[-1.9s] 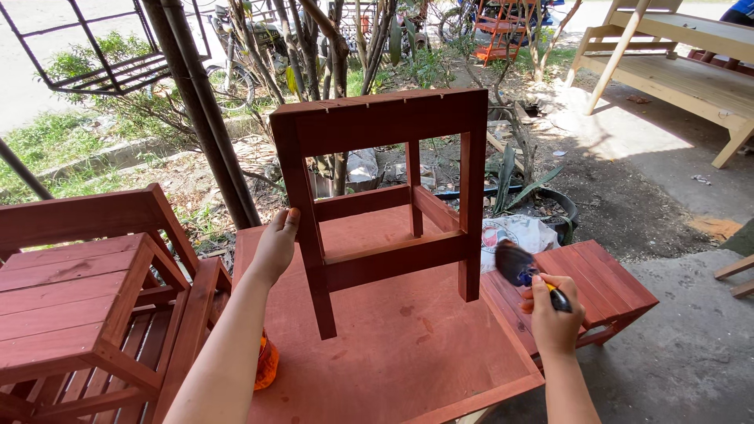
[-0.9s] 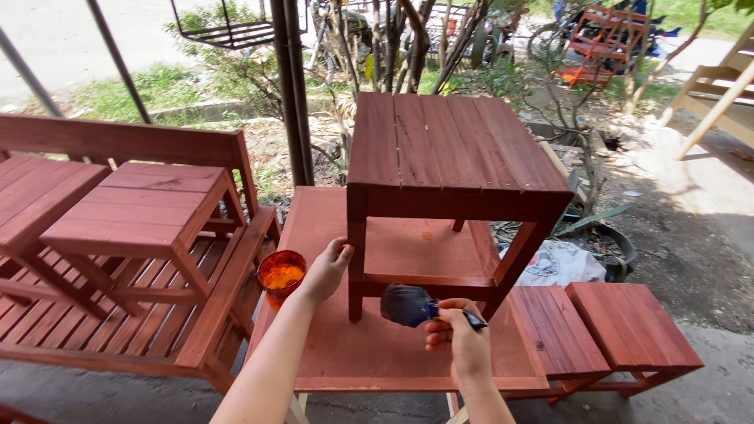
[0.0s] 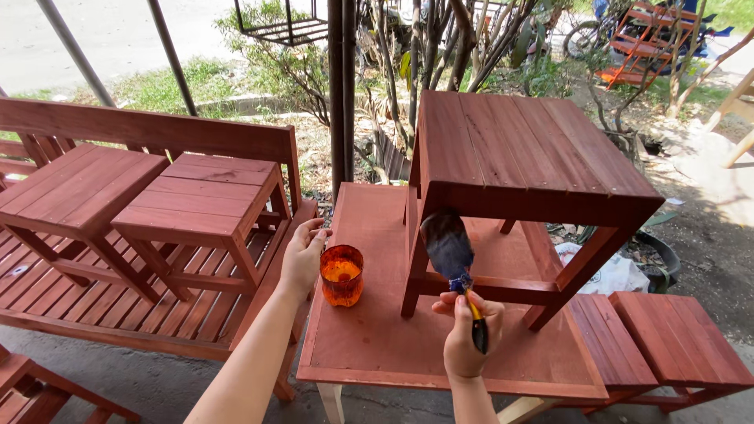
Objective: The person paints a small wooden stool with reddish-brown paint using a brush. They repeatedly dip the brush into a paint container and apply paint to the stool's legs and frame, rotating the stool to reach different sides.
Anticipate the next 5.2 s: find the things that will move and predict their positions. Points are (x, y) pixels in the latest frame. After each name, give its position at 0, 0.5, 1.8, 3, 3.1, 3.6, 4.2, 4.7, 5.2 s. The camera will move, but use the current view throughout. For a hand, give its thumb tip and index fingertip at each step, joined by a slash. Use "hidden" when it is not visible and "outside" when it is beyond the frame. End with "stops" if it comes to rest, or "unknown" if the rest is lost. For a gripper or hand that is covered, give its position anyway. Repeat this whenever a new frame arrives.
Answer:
paintbrush with yellow and black handle: (461, 283) (427, 338) (434, 343) (440, 281) (446, 265) (421, 318) (418, 312) (448, 255) (477, 204)
left hand: (321, 232)/(324, 222) (335, 246)/(338, 235) (343, 244)/(346, 234) (340, 228)/(344, 219) (341, 225)/(345, 215) (343, 233)/(347, 224) (344, 249)/(346, 239) (339, 217)/(343, 207) (338, 205)/(344, 194)
right hand: (462, 302)/(469, 301) (429, 343)/(430, 342) (433, 350)/(435, 350) (448, 306)/(440, 296) (456, 294)/(446, 283) (429, 340)/(420, 335) (424, 329)/(418, 323) (457, 277)/(449, 271) (487, 236)/(481, 223)

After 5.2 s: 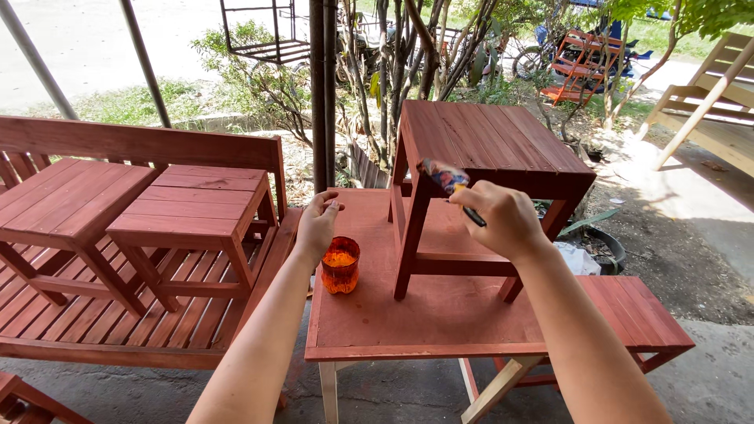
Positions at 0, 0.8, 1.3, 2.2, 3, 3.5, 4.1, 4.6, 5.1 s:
paintbrush with yellow and black handle: (454, 187) (575, 296) (529, 306) (635, 198) (469, 229) (350, 250) (348, 256) hidden hidden
left hand: (336, 199)/(339, 191) (372, 221)/(364, 214) (370, 237)/(364, 230) (380, 199)/(375, 191) (338, 206)/(333, 203) (305, 209)/(305, 206) (333, 209)/(336, 208) (399, 157)/(424, 161) (384, 152)/(415, 152)
right hand: (463, 212)/(458, 201) (586, 290)/(593, 295) (535, 301)/(540, 302) (648, 198)/(656, 199) (499, 222)/(484, 223) (349, 235)/(348, 239) (366, 242)/(361, 244) (552, 234)/(528, 226) (559, 229)/(532, 219)

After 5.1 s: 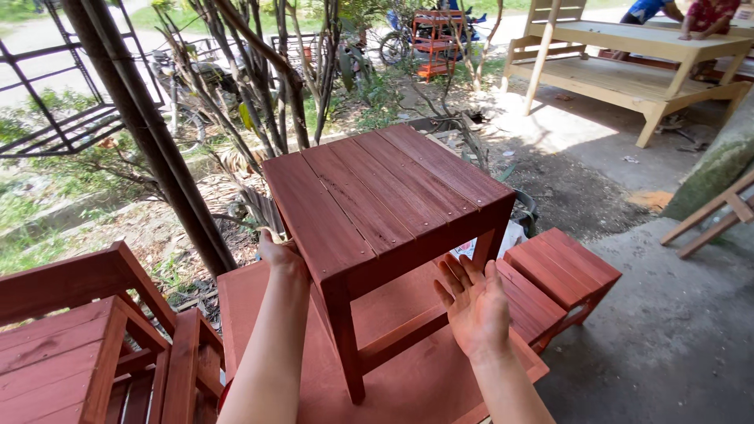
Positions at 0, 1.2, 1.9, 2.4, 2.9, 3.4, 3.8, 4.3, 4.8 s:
small red-brown wooden stool: (389, 247) (422, 228) (393, 231) (379, 226) stops
paintbrush with yellow and black handle: hidden (254, 371) (254, 371) (254, 371) (254, 371) (254, 371) (243, 379) (244, 355) (215, 370)
orange plastic paint container: (225, 398) (225, 398) (225, 398) (225, 398) (225, 398) (225, 398) (239, 387) (235, 383) (207, 395)
left hand: (260, 227)/(300, 212) (277, 222)/(292, 204) (322, 248)/(319, 238) (331, 253)/(328, 244) (242, 357)/(216, 356) outside/(196, 405) (274, 405)/(230, 376) (276, 396)/(234, 363) (253, 399)/(227, 342)
right hand: (494, 263)/(461, 257) (405, 256)/(394, 215) (427, 226)/(417, 201) (417, 227)/(409, 192) (347, 332)/(343, 326) (269, 359)/(284, 333) (250, 377)/(261, 360) (259, 345)/(261, 337) (262, 366)/(254, 359)

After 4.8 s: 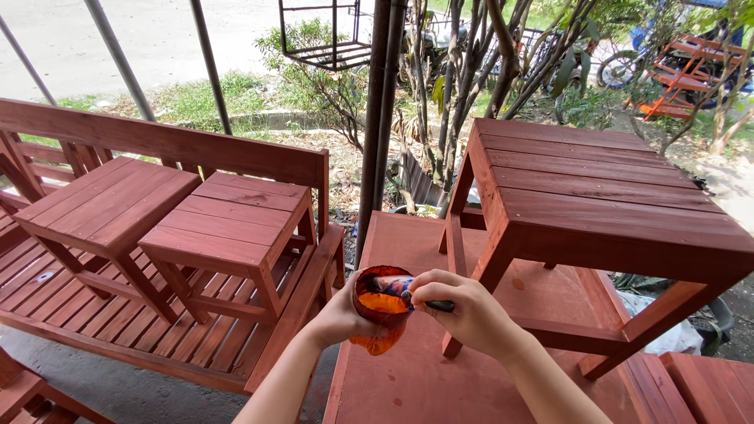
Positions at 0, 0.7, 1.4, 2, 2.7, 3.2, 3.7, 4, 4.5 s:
paintbrush with yellow and black handle: (406, 293) (429, 300) (431, 296) (432, 306) (439, 296) (414, 310) (433, 299) (444, 284) (427, 315)
orange plastic paint container: (382, 309) (396, 300) (381, 299) (381, 331) (370, 312) (376, 312) (381, 300) (379, 301) (389, 320)
left hand: (386, 333)/(382, 275) (396, 329)/(385, 261) (395, 323)/(372, 251) (384, 346)/(385, 268) (367, 329)/(375, 255) (376, 324)/(384, 258) (379, 313)/(381, 253) (386, 318)/(374, 262) (396, 339)/(381, 292)
right hand: (418, 312)/(417, 302) (433, 294)/(439, 287) (460, 272)/(460, 272) (458, 292)/(467, 291) (452, 278)/(455, 275) (423, 312)/(425, 309) (439, 291)/(446, 287) (459, 282)/(462, 278) (444, 323)/(448, 321)

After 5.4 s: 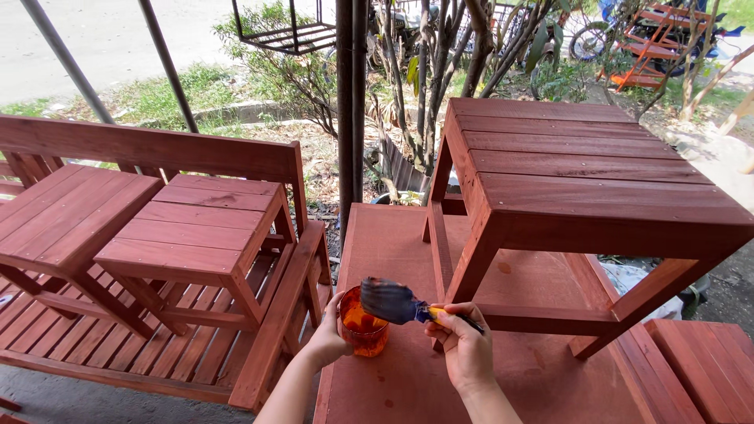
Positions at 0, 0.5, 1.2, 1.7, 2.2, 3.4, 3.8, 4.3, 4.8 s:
paintbrush with yellow and black handle: (423, 311) (462, 287) (585, 267) (745, 275) outside (631, 297) outside (734, 315) (503, 310)
left hand: (356, 348)/(342, 290) (342, 293)/(329, 253) (427, 260)/(413, 216) (431, 260)/(408, 221) (429, 265)/(404, 222) (403, 267)/(378, 220) (432, 269)/(403, 228) (421, 280)/(390, 237) (362, 284)/(339, 238)
right hand: (447, 312)/(449, 310) (488, 290)/(494, 294) (603, 281)/(603, 284) outside outside (636, 314)/(642, 316) outside (717, 328)/(734, 335) (488, 328)/(496, 330)

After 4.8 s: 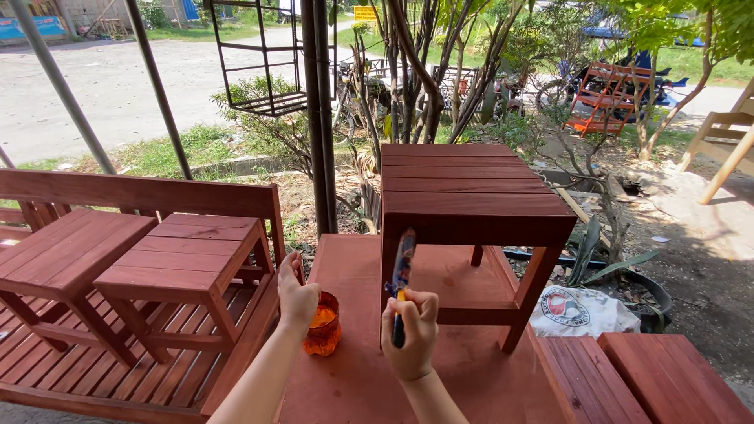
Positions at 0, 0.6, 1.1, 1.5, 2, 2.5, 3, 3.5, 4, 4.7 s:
small red-brown wooden stool: (465, 238) (465, 238) (459, 240) (464, 227) (452, 216) (449, 192) (445, 188) (449, 182) (448, 177) (444, 173)
paintbrush with yellow and black handle: (399, 289) (470, 281) (641, 296) (617, 257) (556, 192) (535, 249) (552, 305) (537, 142) (530, 178) (537, 283)
left hand: (311, 288)/(294, 253) (371, 298)/(355, 263) (396, 273)/(366, 261) (386, 252)/(362, 252) (389, 210)/(365, 201) (394, 185)/(379, 178) (395, 179)/(374, 168) (391, 178)/(374, 170) (390, 175)/(372, 168) (394, 170)/(373, 161)
right hand: (390, 304)/(393, 303) (473, 291)/(476, 293) (641, 306)/(647, 308) (610, 281)/(615, 276) (551, 201)/(554, 194) (533, 269)/(532, 261) (552, 324)/(551, 314) (538, 153)/(538, 146) (529, 191)/(534, 185) (535, 300)/(539, 290)

